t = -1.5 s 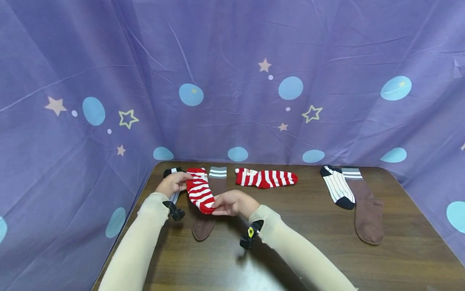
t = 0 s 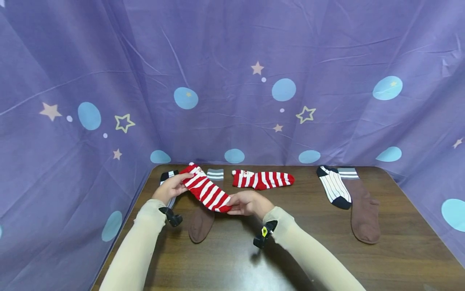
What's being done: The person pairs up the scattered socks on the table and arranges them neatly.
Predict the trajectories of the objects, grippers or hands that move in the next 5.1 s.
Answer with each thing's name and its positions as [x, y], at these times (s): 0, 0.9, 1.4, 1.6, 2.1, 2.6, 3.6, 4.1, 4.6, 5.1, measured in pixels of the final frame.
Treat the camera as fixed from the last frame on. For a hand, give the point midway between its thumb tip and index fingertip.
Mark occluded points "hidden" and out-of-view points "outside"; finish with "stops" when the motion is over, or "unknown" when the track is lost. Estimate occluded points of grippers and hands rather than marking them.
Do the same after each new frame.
red and white striped sock: [206, 190] [218, 186] [223, 185] [227, 185] [237, 184] [242, 182] [250, 182] [251, 183] [256, 181] [260, 179]
left hand: [187, 175] [190, 178] [196, 178] [200, 178] [209, 178] [215, 173] [220, 179] [221, 180] [225, 178] [228, 179]
right hand: [220, 202] [239, 185] [246, 183] [249, 183] [259, 180] [264, 182] [273, 175] [276, 175] [281, 171] [286, 169]

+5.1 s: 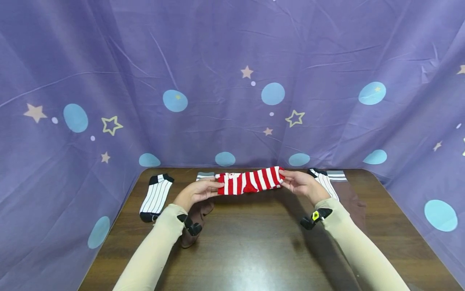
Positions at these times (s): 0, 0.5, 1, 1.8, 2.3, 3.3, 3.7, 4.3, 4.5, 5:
left hand: [219, 182] [217, 179] [216, 175] [219, 172] [219, 172] [220, 171] [221, 171] [223, 173] stops

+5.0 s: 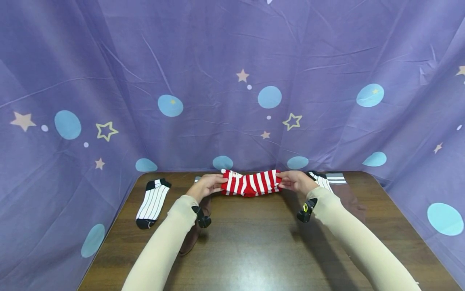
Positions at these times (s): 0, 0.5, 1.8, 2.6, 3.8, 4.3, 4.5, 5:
right hand: [272, 175] [272, 177] [272, 179] [272, 181] [272, 182] stops

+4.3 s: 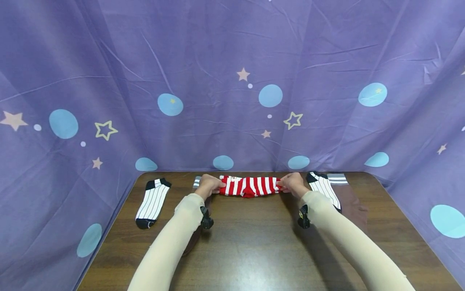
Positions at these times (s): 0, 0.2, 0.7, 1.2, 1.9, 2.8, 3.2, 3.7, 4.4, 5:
left hand: [218, 185] [218, 185] [217, 185] [218, 185] [218, 186] [217, 186] [217, 185] [216, 181] [247, 167] [280, 170]
right hand: [273, 184] [273, 184] [273, 185] [273, 186] [273, 186] [272, 187] [272, 185] [276, 181] [296, 169] [319, 173]

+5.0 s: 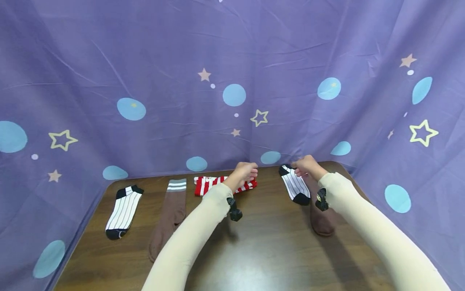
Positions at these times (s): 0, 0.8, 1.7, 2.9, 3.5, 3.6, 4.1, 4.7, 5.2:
white pinstriped ankle sock: [295, 185] [295, 185] [291, 187] [285, 187] [282, 190] [282, 192] [278, 191] [276, 187] [274, 183]
left hand: [251, 167] [277, 183] [278, 192] [269, 187] [269, 180] [268, 179] [263, 176] [262, 173] [256, 173]
right hand: [288, 167] [299, 180] [293, 184] [280, 189] [279, 189] [281, 193] [285, 201] [283, 195] [283, 187]

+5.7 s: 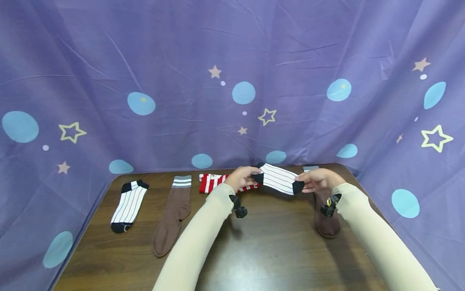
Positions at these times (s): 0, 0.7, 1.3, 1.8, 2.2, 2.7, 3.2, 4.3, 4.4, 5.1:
white pinstriped ankle sock: [278, 179] [274, 178] [273, 177] [268, 175] [260, 177] [250, 179] [245, 181] [237, 188] [237, 189] [234, 195]
left hand: [255, 172] [248, 174] [247, 172] [240, 171] [233, 173] [224, 176] [220, 176] [211, 182] [210, 184] [207, 191]
right hand: [290, 180] [289, 176] [286, 172] [281, 169] [273, 169] [263, 170] [259, 172] [252, 182] [251, 183] [249, 189]

